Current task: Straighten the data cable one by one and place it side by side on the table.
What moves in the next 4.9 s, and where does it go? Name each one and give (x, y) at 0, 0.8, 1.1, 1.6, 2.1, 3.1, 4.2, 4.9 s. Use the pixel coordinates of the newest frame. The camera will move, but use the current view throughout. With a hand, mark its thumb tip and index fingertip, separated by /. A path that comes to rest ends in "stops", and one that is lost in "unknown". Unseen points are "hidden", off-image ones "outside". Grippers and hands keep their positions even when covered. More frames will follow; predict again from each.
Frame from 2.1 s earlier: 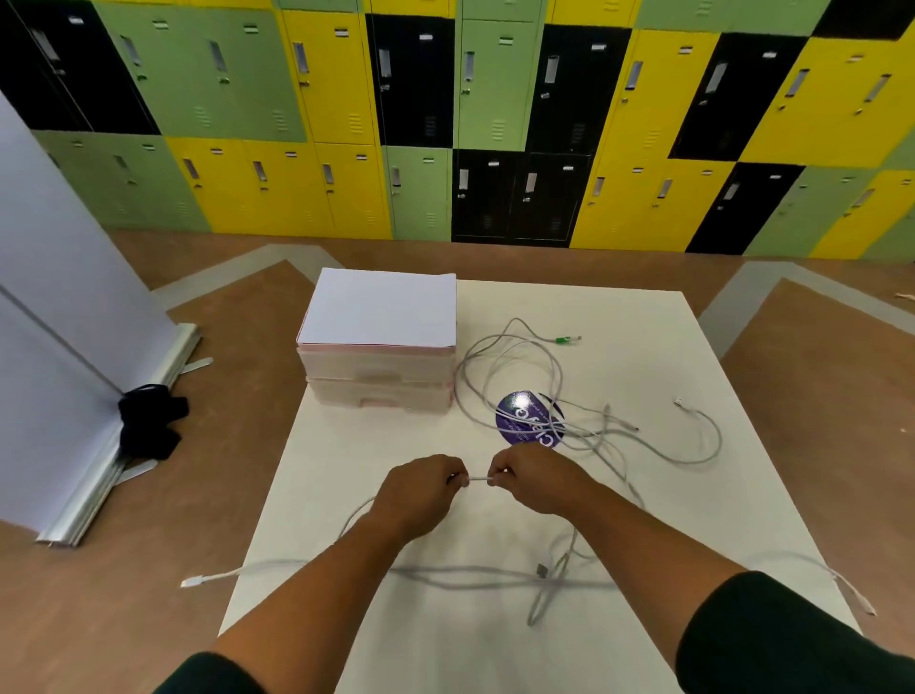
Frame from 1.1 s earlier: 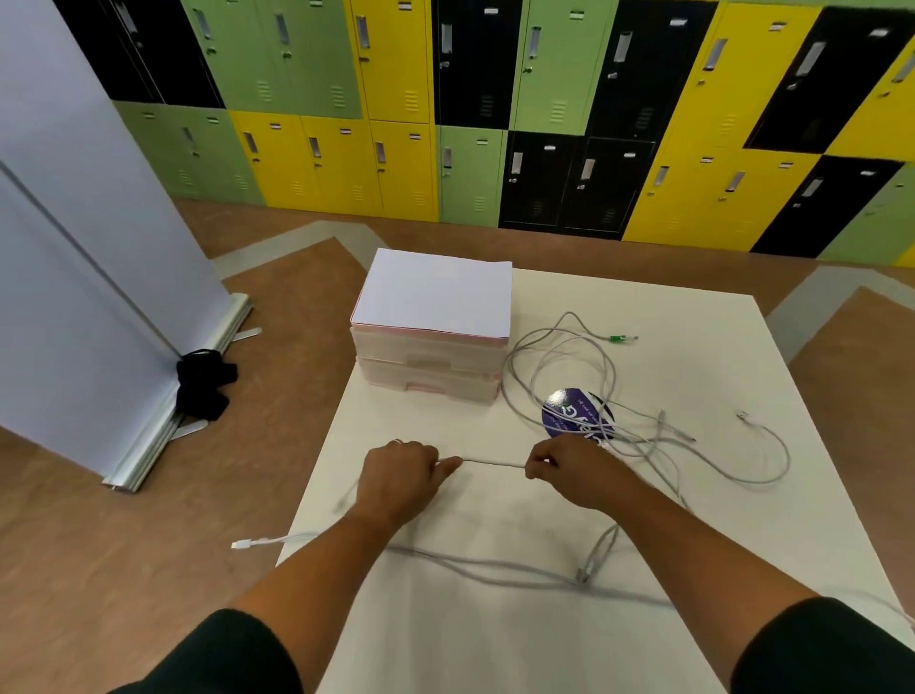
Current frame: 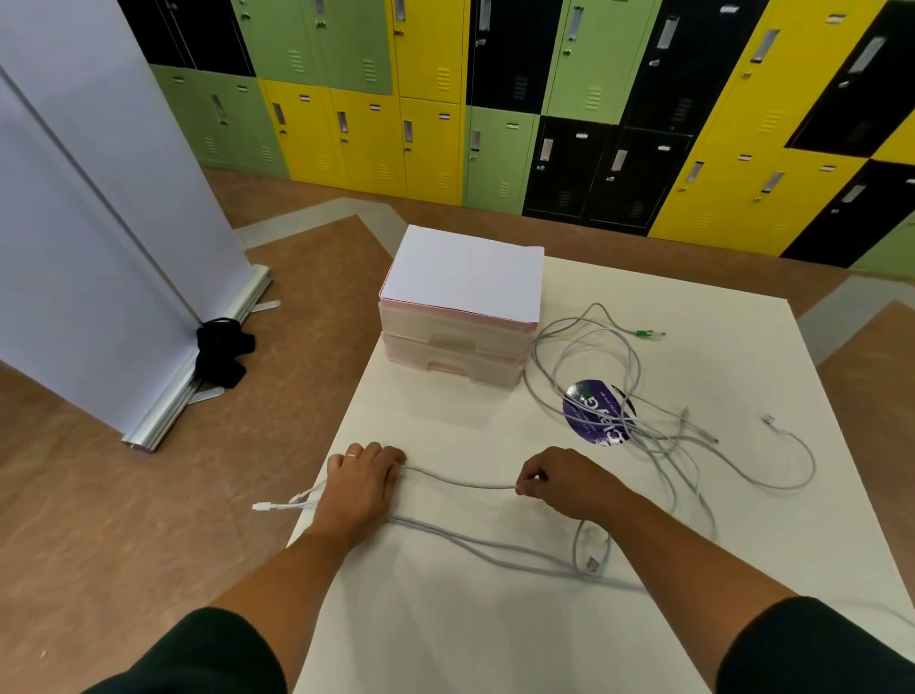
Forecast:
light grey USB cable: (503, 486) (524, 481) (550, 478) (578, 484) (600, 468) (626, 487) (647, 485) (662, 488)
left hand: (394, 463)/(398, 466) (506, 478)/(508, 489) (512, 473)/(516, 478) (564, 473)/(567, 487) (587, 457)/(583, 468) (598, 469)/(603, 489) (637, 474)/(640, 489) (650, 477)/(654, 490)
right hand: (523, 485)/(520, 492) (533, 481)/(536, 490) (588, 481)/(582, 492) (585, 486)/(601, 496) (610, 492)/(605, 491) (643, 514)/(667, 526) (651, 481)/(669, 493) (668, 485)/(718, 508)

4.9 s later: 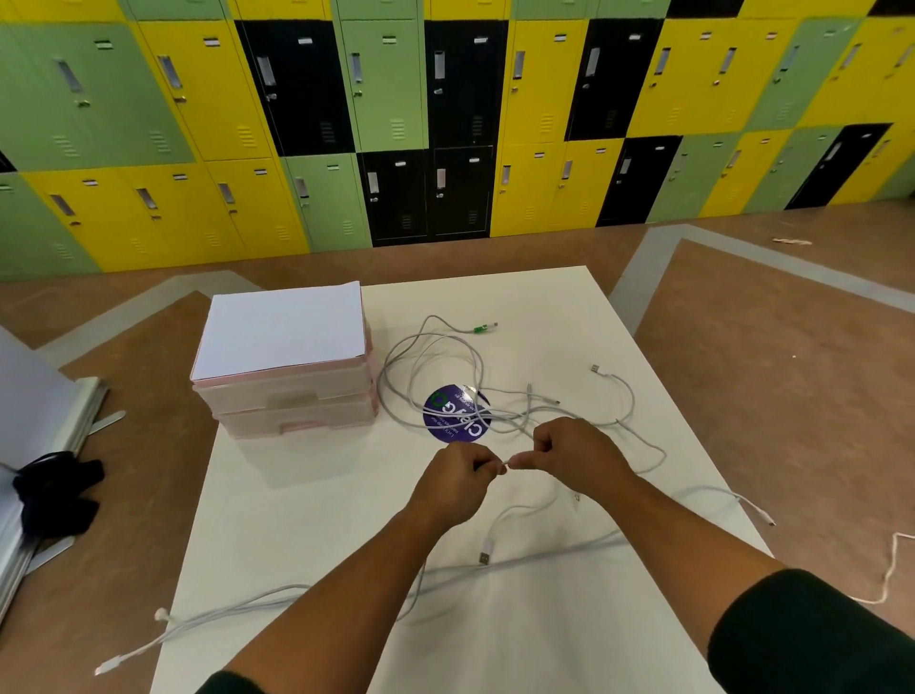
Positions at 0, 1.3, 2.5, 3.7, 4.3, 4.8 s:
light grey USB cable: (506, 465) (561, 425) (582, 429) (603, 526) (583, 542) (558, 529)
left hand: (494, 460)/(503, 469) (537, 431)/(545, 444) (553, 436)/(560, 442) (567, 529)/(578, 530) (548, 564)/(559, 559) (535, 551)/(519, 552)
right hand: (508, 461)/(551, 464) (563, 422)/(564, 428) (661, 447)/(655, 457) (783, 484)/(774, 490) (743, 503)/(746, 511) (754, 499)/(749, 484)

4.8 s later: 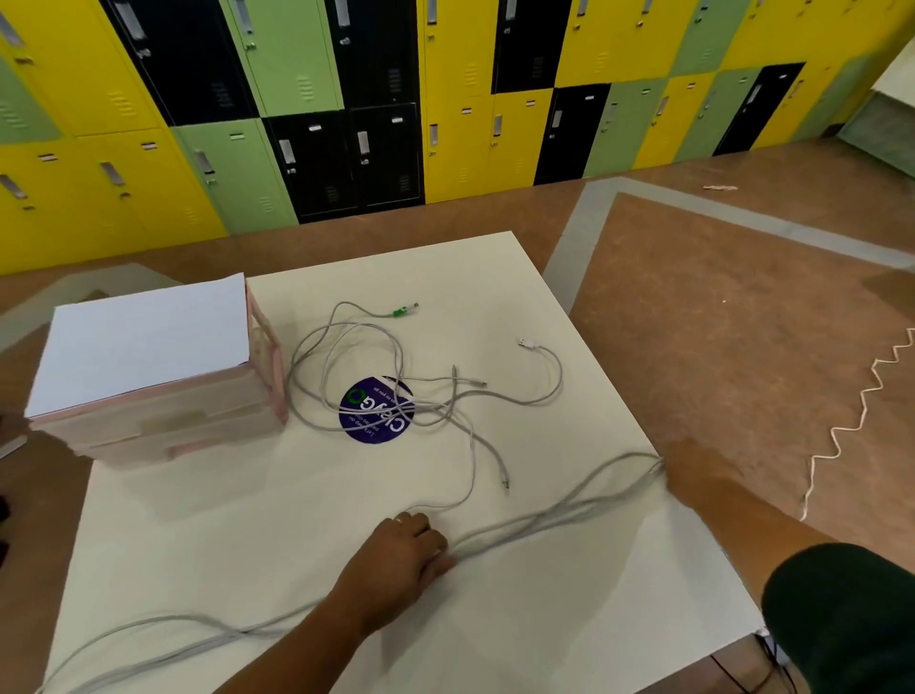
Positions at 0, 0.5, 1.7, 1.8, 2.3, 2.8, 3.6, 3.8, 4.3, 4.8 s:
light grey USB cable: (463, 541) (431, 554) stops
thin white USB cable: (325, 375) (325, 375) (405, 258) (419, 241) (401, 241) (396, 299) (434, 170) (425, 147) (399, 299) (391, 336)
left hand: (455, 554)/(443, 553) (396, 509)/(404, 501) (374, 353)/(379, 361) (357, 360)/(365, 366) (333, 267)/(341, 265) (374, 310)/(377, 320) (391, 345)/(409, 355) (386, 332)/(406, 353) (362, 314)/(377, 337) (352, 368)/(365, 391)
right hand: (677, 460)/(673, 444) (474, 436)/(467, 431) (431, 252)/(395, 240) (458, 227)/(421, 211) (497, 326)/(489, 308) (393, 294)/(391, 305) (449, 190)/(423, 174) (436, 171)/(410, 155) (395, 267)/(381, 234) (396, 318)/(386, 332)

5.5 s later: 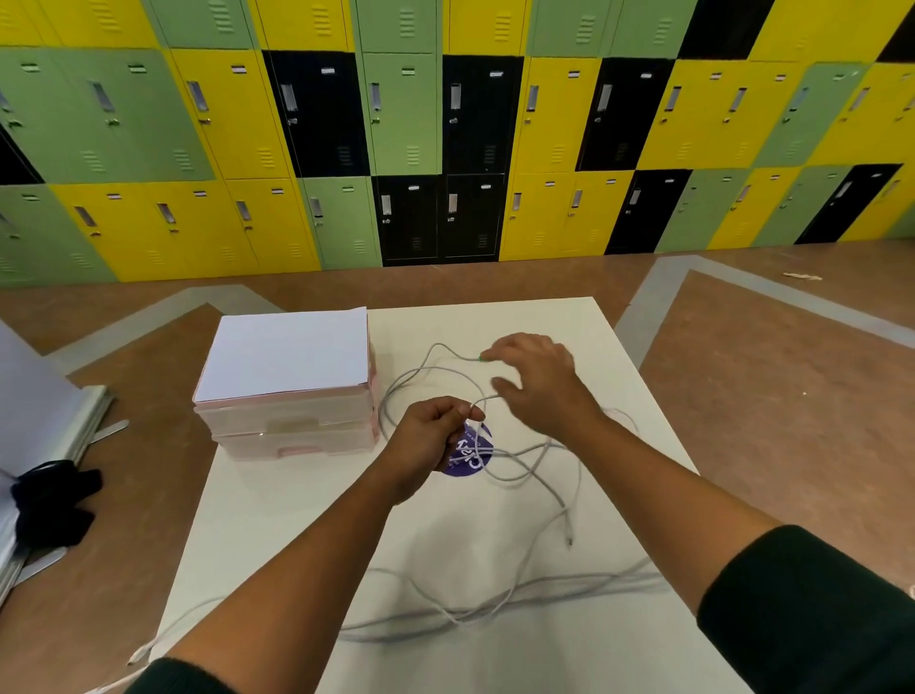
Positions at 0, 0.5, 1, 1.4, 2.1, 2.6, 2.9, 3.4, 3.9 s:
thin white USB cable: (490, 398) (530, 539) (529, 539) (528, 541) (522, 548) (504, 581) (349, 529) (319, 565) (309, 592)
left hand: (461, 406)/(481, 421) (449, 402)/(469, 420) (457, 435)/(458, 452) (446, 424)/(446, 439) (401, 459)/(407, 475) (361, 486)/(369, 497) (329, 535)/(316, 555) (258, 571)/(264, 577) (266, 606)/(288, 574)
right hand: (493, 377)/(481, 361) (484, 368)/(478, 380) (474, 415)/(468, 423) (466, 420)/(465, 426) (420, 458)/(425, 472) (378, 490)/(387, 502) (367, 520)/(366, 536) (340, 556)/(344, 563) (319, 580)/(320, 583)

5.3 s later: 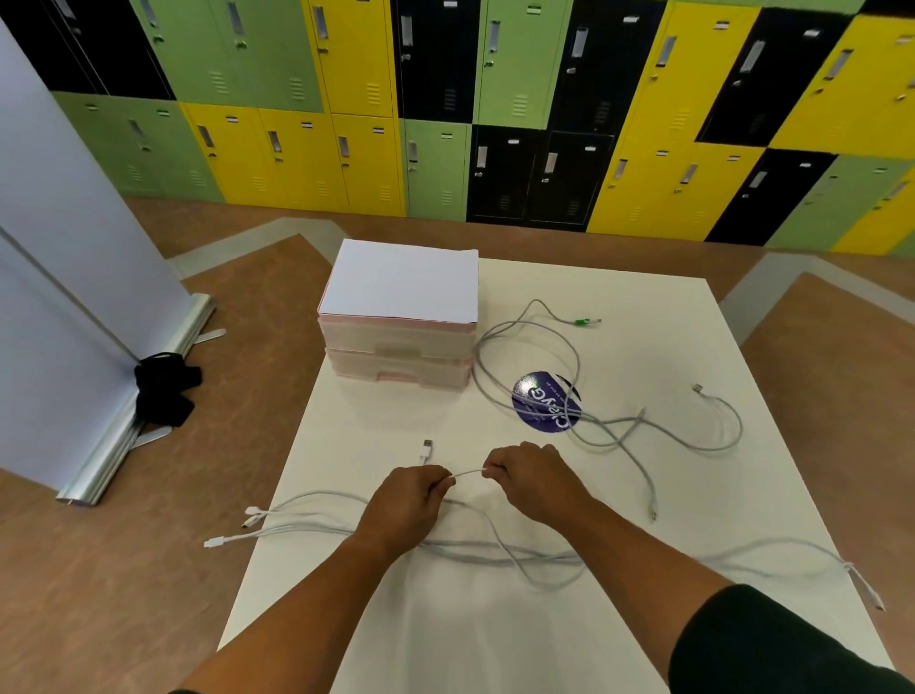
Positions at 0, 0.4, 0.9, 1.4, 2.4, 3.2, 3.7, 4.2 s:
thin white USB cable: (470, 472) (476, 464) (504, 442) (512, 442) (545, 425) (552, 424) (581, 409) (580, 414)
left hand: (448, 476)/(450, 489) (471, 461)/(477, 456) (462, 447)/(465, 463) (465, 471)/(475, 477) (528, 428)/(536, 438) (523, 442)/(527, 449) (552, 408)/(569, 412) (551, 425)/(561, 428)
right hand: (487, 464)/(487, 472) (478, 460)/(477, 464) (533, 433)/(551, 443) (551, 405)/(553, 412) (559, 426)/(566, 443) (589, 416)/(585, 420) (601, 411)/(607, 421) (614, 397)/(623, 410)

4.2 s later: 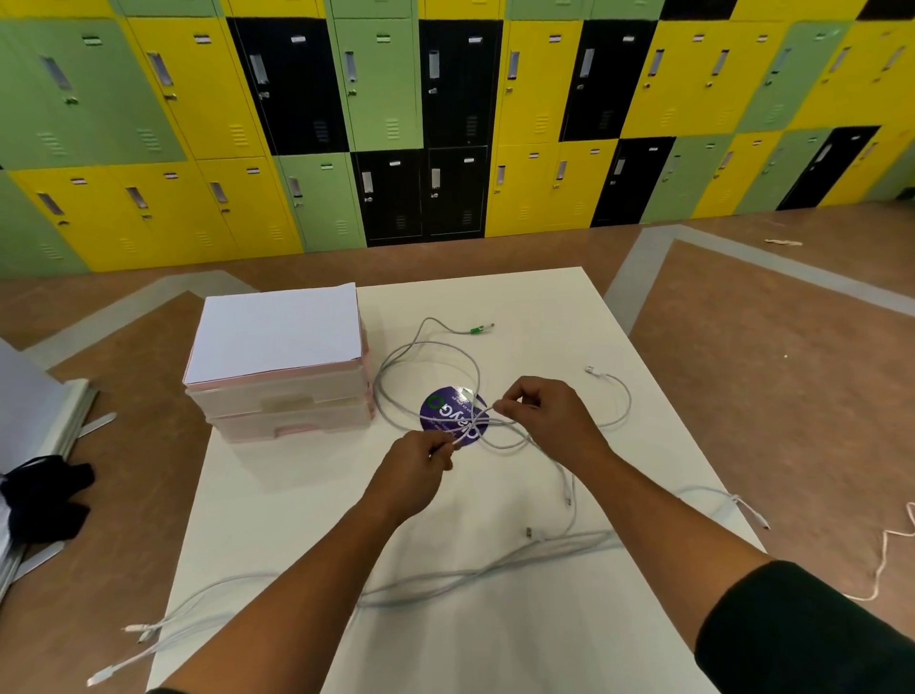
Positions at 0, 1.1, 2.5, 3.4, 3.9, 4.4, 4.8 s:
thin white USB cable: (472, 426) (510, 408) (572, 444) (581, 454) (610, 504) (619, 513) (611, 512)
left hand: (448, 443)/(460, 443) (481, 419)/(495, 426) (548, 435)/(560, 445) (564, 447)/(564, 466) (591, 504)/(580, 525) (595, 512)/(604, 531) (599, 511)/(598, 524)
right hand: (496, 403)/(507, 414) (550, 398)/(544, 408) (602, 457)/(601, 469) (656, 455)/(698, 477) (694, 463)/(750, 468) (756, 467)/(738, 475) (760, 483)/(750, 493)

